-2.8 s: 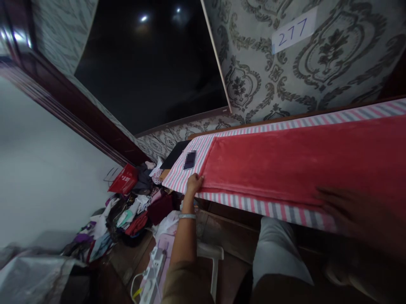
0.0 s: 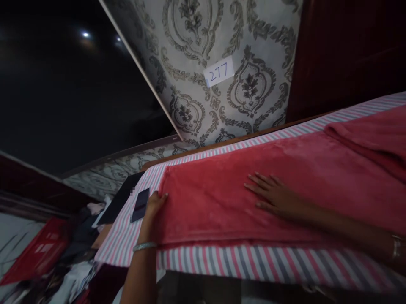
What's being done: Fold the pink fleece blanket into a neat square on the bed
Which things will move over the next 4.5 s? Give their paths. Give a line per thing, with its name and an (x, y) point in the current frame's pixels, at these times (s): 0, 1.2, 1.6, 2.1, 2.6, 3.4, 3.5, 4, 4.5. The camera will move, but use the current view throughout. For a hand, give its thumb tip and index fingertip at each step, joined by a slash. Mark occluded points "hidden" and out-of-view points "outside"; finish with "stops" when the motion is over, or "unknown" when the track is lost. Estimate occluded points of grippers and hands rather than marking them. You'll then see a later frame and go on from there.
pink fleece blanket: (301, 184) (339, 207) (350, 203) stops
right hand: (254, 205)/(243, 186) (290, 228)/(271, 215) (321, 208)/(309, 188) stops

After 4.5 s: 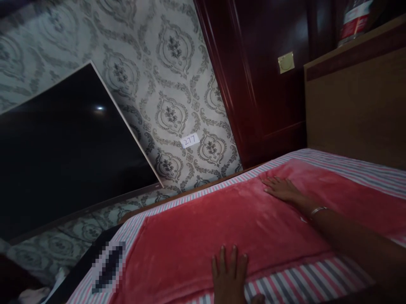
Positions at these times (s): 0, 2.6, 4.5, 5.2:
pink fleece blanket: (255, 224) (255, 229) (258, 222) (276, 226)
left hand: (254, 290)/(245, 255) (230, 239)/(229, 230) (211, 248)/(207, 230) (213, 256)/(206, 235)
right hand: (264, 187)/(261, 179) (256, 222)/(250, 209) (240, 226)/(239, 206) (249, 241)/(246, 215)

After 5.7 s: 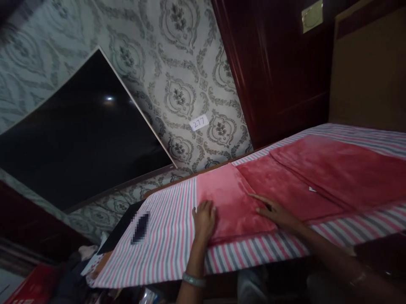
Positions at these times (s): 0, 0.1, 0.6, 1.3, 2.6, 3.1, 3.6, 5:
left hand: (213, 207)/(214, 200) (213, 193)/(216, 188) (229, 165)/(227, 167) (231, 164)/(230, 163) (212, 183)/(207, 178) (208, 193)/(200, 189) (210, 195)/(201, 188) (206, 180)/(199, 178)
right hand: (254, 208)/(247, 194) (254, 207)/(247, 196) (255, 211)/(246, 204) (263, 211)/(254, 204) (255, 193)/(250, 186) (245, 184)/(241, 174) (250, 188)/(248, 178) (244, 171)/(244, 165)

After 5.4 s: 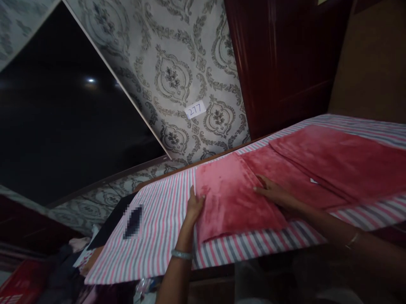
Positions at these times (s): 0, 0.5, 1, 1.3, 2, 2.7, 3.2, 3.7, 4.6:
pink fleece blanket: (279, 179) (281, 181) (283, 176) (283, 176) (277, 177) (276, 177) (277, 176) (271, 176) (277, 172)
left hand: (206, 194)/(193, 185) (206, 201)/(197, 189) (229, 210)/(222, 193) (228, 210)/(221, 194) (228, 211)/(222, 194) (228, 211)/(222, 194) (228, 212)/(223, 195) (226, 213)/(222, 197) (228, 209)/(223, 194)
right hand: (252, 186)/(249, 175) (252, 193)/(248, 175) (243, 206)/(238, 190) (285, 172)/(277, 165) (297, 156)/(288, 153) (297, 169)/(289, 163) (275, 152)/(275, 147) (270, 149)/(268, 148) (310, 183)/(301, 181)

